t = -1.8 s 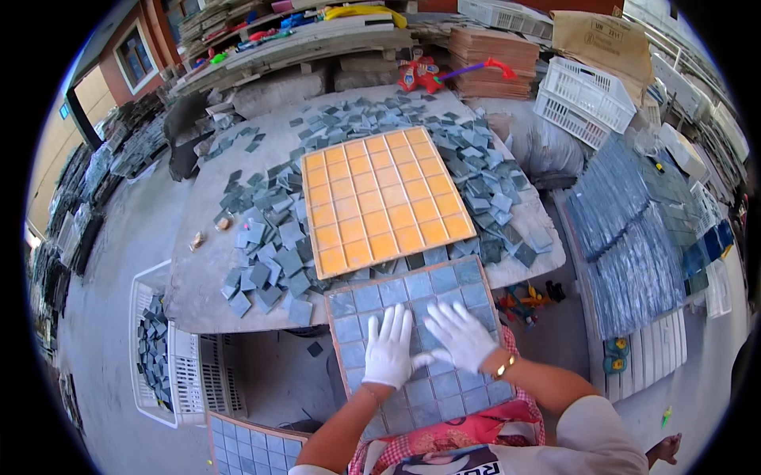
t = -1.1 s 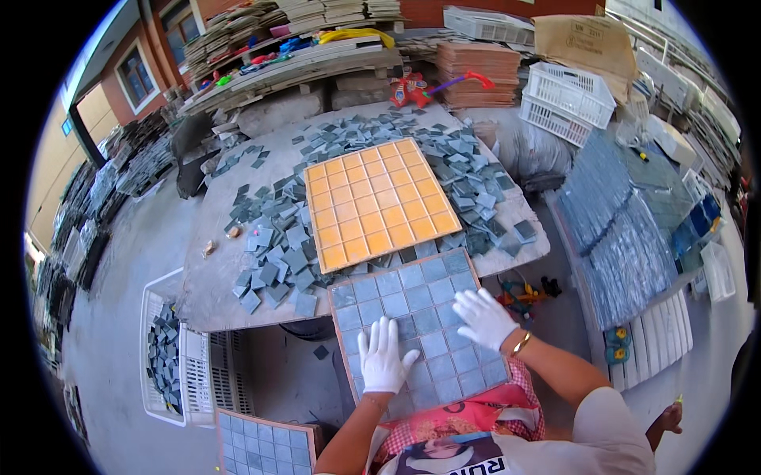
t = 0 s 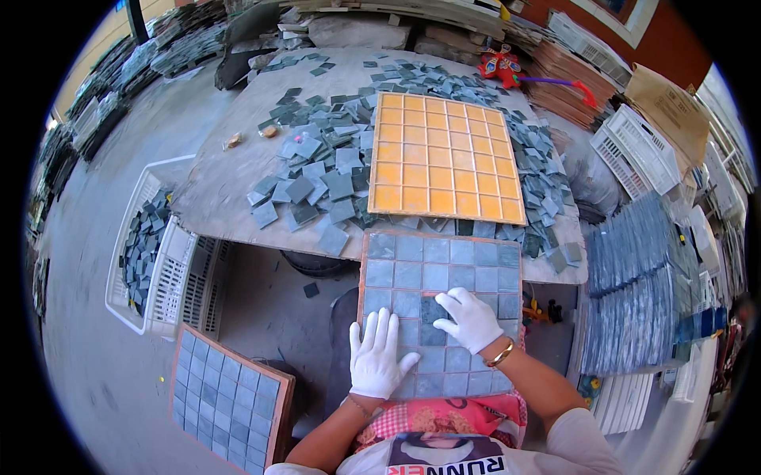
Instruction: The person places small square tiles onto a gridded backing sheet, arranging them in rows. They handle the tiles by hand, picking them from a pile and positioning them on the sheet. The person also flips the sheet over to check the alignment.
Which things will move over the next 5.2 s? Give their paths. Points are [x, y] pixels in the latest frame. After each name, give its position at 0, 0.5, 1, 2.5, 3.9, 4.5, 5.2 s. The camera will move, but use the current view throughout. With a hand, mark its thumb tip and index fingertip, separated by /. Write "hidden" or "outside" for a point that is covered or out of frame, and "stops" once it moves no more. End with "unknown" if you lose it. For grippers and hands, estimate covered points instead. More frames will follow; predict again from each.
grid tray filled with blue-gray tiles: [440, 315] [440, 315] [440, 315] [442, 318] [446, 319] [234, 398] [223, 404]
dark gray square tile: [433, 309] [432, 305] [449, 308] stops
left hand: [418, 355]/[392, 317] [417, 357]/[392, 320] [454, 342]/[451, 299] [352, 343]/[345, 328] [364, 350]/[364, 352] [238, 458]/[252, 463] [235, 465]/[248, 474]
right hand: [438, 324]/[443, 298] [436, 320]/[440, 299] [482, 296]/[483, 283] [510, 343]/[507, 342] [524, 351]/[518, 360] [306, 360]/[323, 358] [254, 370]/[272, 362]

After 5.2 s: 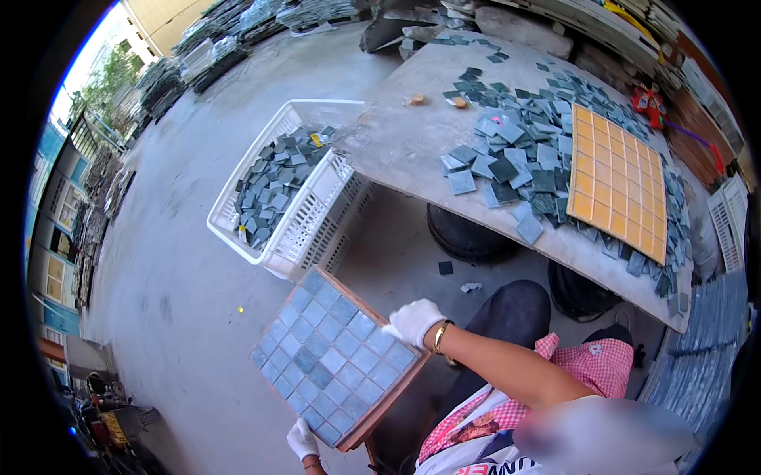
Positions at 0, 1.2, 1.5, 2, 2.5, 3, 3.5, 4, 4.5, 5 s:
grid tray filled with blue-gray tiles: [335, 359] [369, 365] [381, 373] [492, 385] stops
yellow grid tray: [621, 182] [621, 182] [615, 185] [618, 173] [563, 326] [561, 319] [552, 318] stops
bunch of blue-gray tiles: hidden hidden hidden hidden hidden hidden [606, 142] [612, 145] [618, 167] [606, 192]
left hand: [300, 418]/[307, 429] [296, 405]/[305, 402] [293, 403]/[295, 400] [313, 350]/[308, 339] [522, 334]/[520, 300] [507, 331]/[508, 307] [569, 130]/[560, 107] [603, 125]/[589, 120] [615, 153]/[606, 142] [599, 172]/[595, 164]
right hand: [385, 332]/[404, 328] [603, 254]/[585, 246] [635, 232]/[620, 237] [647, 210]/[637, 212] [581, 403]/[574, 395] [599, 427]/[584, 430] [643, 154]/[650, 152] [631, 140]/[635, 144] [628, 156]/[628, 147] [611, 173]/[607, 166]

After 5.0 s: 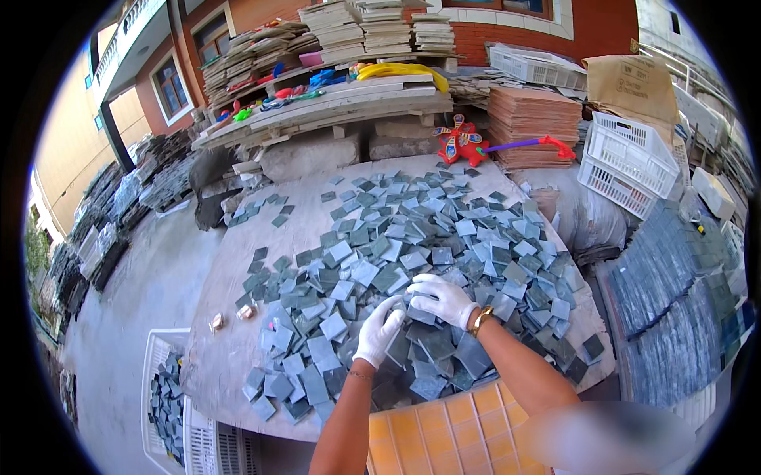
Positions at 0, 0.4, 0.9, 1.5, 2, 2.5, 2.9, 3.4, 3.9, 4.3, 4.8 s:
bunch of blue-gray tiles: [419, 327] [434, 422] [453, 456] [454, 468] [462, 449] [451, 458] stops
dark green square tile: hidden hidden hidden hidden hidden [492, 471] [529, 467] outside stops
left hand: [397, 313]/[397, 298] [421, 417]/[413, 382] [459, 474]/[442, 440] outside/[415, 461] [453, 467]/[453, 435] outside outside outside outside outside outside
right hand: [413, 304]/[410, 291] [425, 407]/[425, 378] [457, 470]/[461, 437] outside/[503, 454] [496, 429]/[504, 403] outside [537, 460]/[533, 455] outside outside outside outside

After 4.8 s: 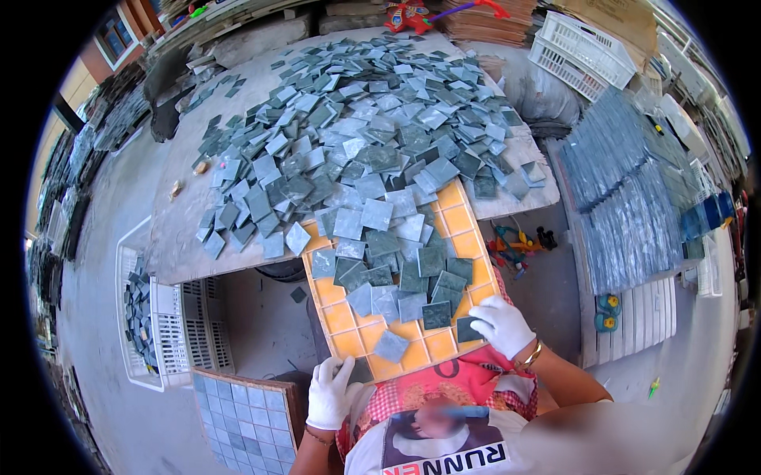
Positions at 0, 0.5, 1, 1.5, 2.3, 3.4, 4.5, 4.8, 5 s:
blue-gray square tile: [391, 347] [391, 347] [390, 349] [375, 370] [385, 363] stops
dark green square tile: [436, 315] [436, 315] [434, 317] [434, 322] [436, 348] hidden hidden hidden hidden
blue-gray square tile: hidden hidden [412, 309] [412, 309] [412, 309] [409, 348] [410, 356] stops
left hand: [360, 385]/[351, 359] [381, 374]/[364, 346] [388, 365]/[376, 338] [364, 370]/[365, 355] [385, 375]/[377, 350] [331, 346]/[339, 329] [344, 358]/[336, 343] [351, 378]/[340, 354] [354, 369]/[338, 343]
right hand: [473, 325]/[470, 314] [475, 346]/[469, 323] [453, 341]/[445, 311] [443, 331]/[437, 310] [442, 360]/[435, 338] [412, 343]/[410, 334] [420, 368]/[412, 344] stops

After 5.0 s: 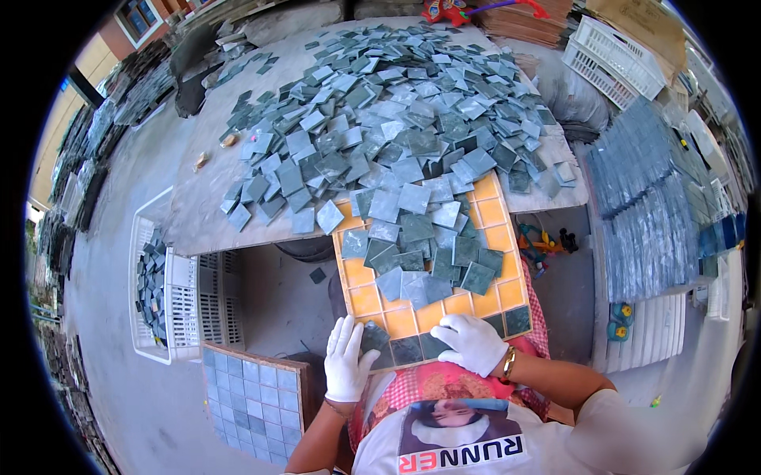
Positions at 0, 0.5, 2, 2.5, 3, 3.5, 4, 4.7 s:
dark green square tile: hidden [440, 288] [449, 307] [471, 306] [474, 317] [456, 310] [461, 309] [468, 309]
light blue square tile: hidden [415, 286] [415, 286] [415, 286] [415, 286] [415, 286] [417, 285] [407, 321]
left hand: [374, 352]/[361, 324] [375, 343]/[372, 311] [393, 342]/[391, 308] [395, 334]/[391, 317] [399, 355]/[395, 324] [401, 343]/[391, 313] [415, 314]/[417, 279] [411, 316]/[407, 303]
right hand: [444, 356]/[438, 333] [440, 336]/[435, 309] [453, 303]/[445, 292] [480, 298]/[477, 290] [482, 310]/[478, 305] [463, 326]/[460, 304] [466, 304]/[467, 284] [470, 325]/[469, 289]

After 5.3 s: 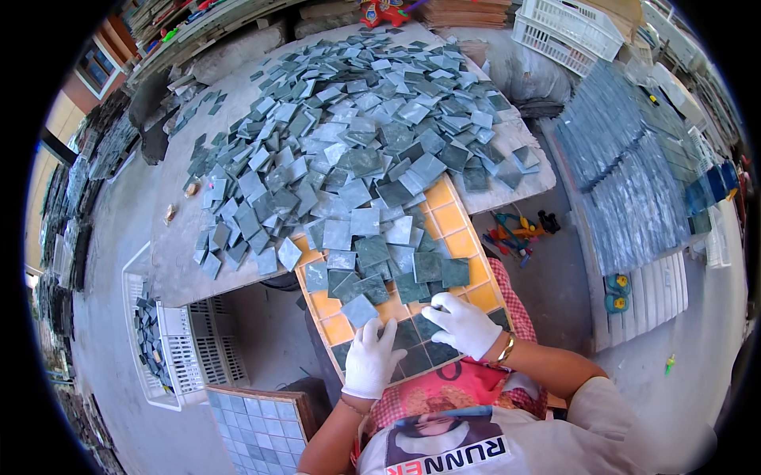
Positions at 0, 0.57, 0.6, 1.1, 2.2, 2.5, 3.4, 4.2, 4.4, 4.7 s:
dark green square tile: [455, 273] [456, 269] [454, 271] [481, 298] stops
blue-green square tile: [428, 266] [428, 266] [428, 266] [428, 266] [428, 266] [434, 257] [434, 258] [461, 225] [473, 242] [464, 244]
left hand: [402, 354]/[392, 322] [409, 304]/[401, 270] [407, 303]/[400, 269] [453, 333]/[444, 302] [416, 301]/[400, 273] [422, 306]/[412, 274] [444, 305]/[441, 283] [428, 270]/[426, 250] stops
right hand: [437, 338]/[427, 312] [454, 284]/[453, 254] [454, 286]/[453, 257] [486, 308]/[483, 287] [454, 290]/[458, 260] [449, 268]/[448, 243] [450, 265]/[444, 249] [461, 215]/[460, 211] [471, 246]/[472, 239] [474, 251]/[476, 244]

